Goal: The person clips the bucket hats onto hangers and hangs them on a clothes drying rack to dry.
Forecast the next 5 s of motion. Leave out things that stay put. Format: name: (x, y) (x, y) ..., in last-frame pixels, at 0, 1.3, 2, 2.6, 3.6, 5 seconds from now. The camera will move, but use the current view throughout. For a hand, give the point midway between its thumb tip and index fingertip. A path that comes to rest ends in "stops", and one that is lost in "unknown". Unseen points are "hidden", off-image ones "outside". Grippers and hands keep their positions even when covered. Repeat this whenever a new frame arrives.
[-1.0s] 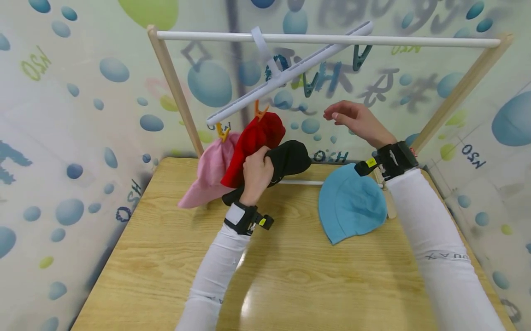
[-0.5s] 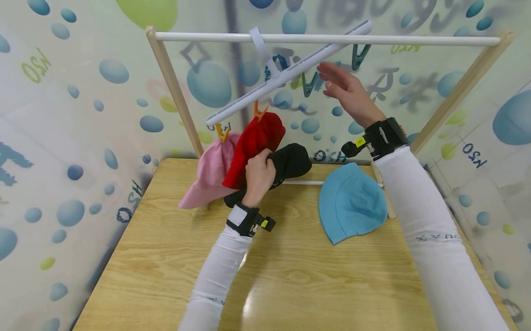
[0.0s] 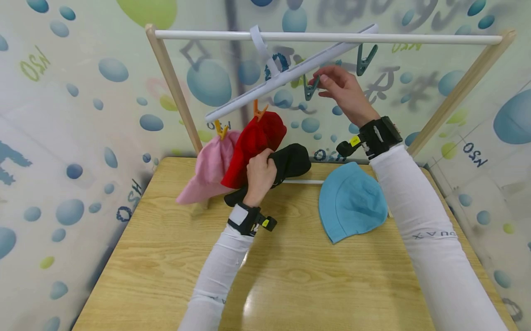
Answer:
black bucket hat: (285, 165) (284, 160) (288, 153) (291, 148) (295, 142) (295, 138)
white clip hanger: (282, 78) (278, 87) (277, 89) (277, 89) (274, 87) (290, 83)
left hand: (268, 155) (269, 150) (271, 144) (273, 139) (278, 134) (294, 157)
right hand: (313, 77) (303, 106) (297, 106) (293, 101) (295, 102) (319, 109)

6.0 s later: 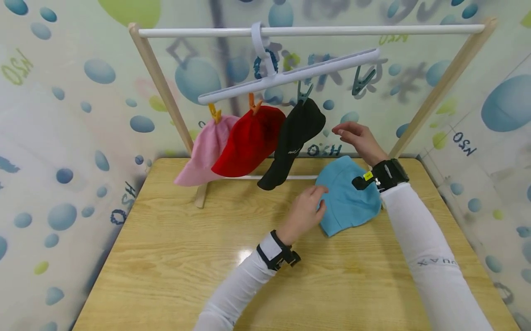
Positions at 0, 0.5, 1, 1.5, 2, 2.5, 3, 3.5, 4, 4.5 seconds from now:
light blue bucket hat: (348, 196) (348, 196) (346, 194) (344, 199) (340, 201) (339, 201) (333, 205) (328, 206) (323, 201) (316, 197)
left hand: (321, 196) (337, 226) (333, 231) (320, 231) (313, 228) (332, 225) (329, 231) (323, 228) (316, 214) (310, 200)
right hand: (332, 129) (340, 139) (345, 144) (351, 149) (351, 152) (349, 155) (348, 158) (350, 157) (354, 137) (368, 73)

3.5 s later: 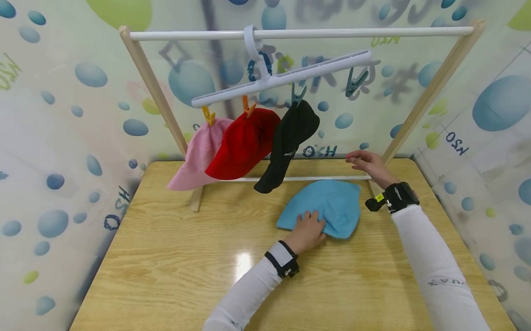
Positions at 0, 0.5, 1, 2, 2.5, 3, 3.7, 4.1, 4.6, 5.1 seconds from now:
light blue bucket hat: (324, 208) (318, 203) (312, 199) (308, 197) (309, 196) (313, 195) (317, 178) (319, 171) (321, 167) (324, 162)
white clip hanger: (273, 81) (273, 81) (273, 81) (273, 81) (268, 86) (265, 87) (262, 88) (261, 87) stops
left hand: (319, 230) (312, 215) (306, 201) (299, 193) (299, 191) (300, 187) (301, 168) (302, 160) (303, 155) (310, 150)
right hand: (345, 158) (348, 138) (360, 75) (358, 84) (353, 87) (348, 97) (342, 107) (340, 108) (334, 111) (329, 114)

